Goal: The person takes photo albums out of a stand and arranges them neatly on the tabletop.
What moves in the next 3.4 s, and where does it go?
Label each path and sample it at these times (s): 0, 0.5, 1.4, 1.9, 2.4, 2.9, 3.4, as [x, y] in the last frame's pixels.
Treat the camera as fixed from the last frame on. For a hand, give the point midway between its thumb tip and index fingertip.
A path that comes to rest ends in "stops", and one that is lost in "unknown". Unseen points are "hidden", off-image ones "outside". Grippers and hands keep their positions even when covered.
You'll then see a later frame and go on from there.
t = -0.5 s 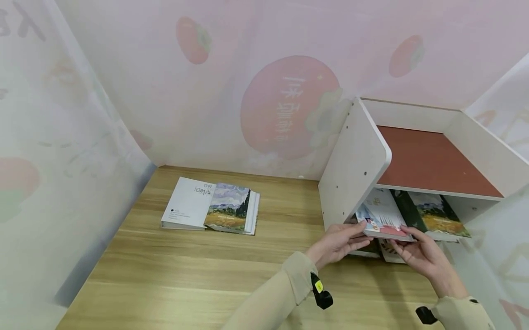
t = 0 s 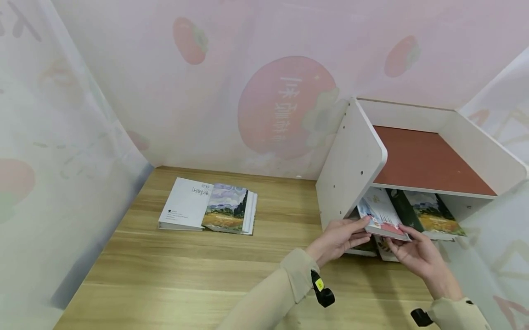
white photo album with blue tent and pink illustration: [380, 214] [381, 216] [382, 221] [382, 226] [382, 228] [383, 231] [384, 234]
left hand: [362, 221] [364, 225] [365, 230] [364, 239] [364, 241] [366, 245] [367, 248]
right hand: [390, 225] [390, 228] [390, 236] [392, 241] [392, 242] [393, 245] [394, 247]

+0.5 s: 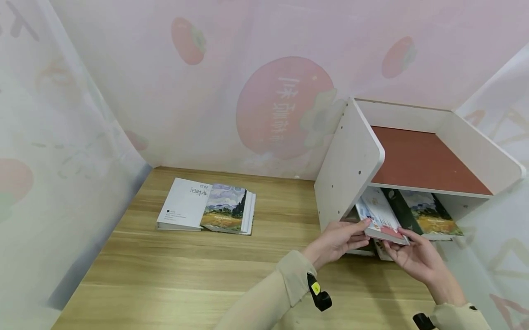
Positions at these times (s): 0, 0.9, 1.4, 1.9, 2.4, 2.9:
white photo album with blue tent and pink illustration: [379, 215] [379, 220] [380, 226] [380, 227] [381, 231] [382, 233]
left hand: [362, 224] [363, 229] [362, 239] [362, 240] [364, 245] [365, 247]
right hand: [388, 227] [387, 235] [390, 240] [390, 241] [391, 245] [392, 246]

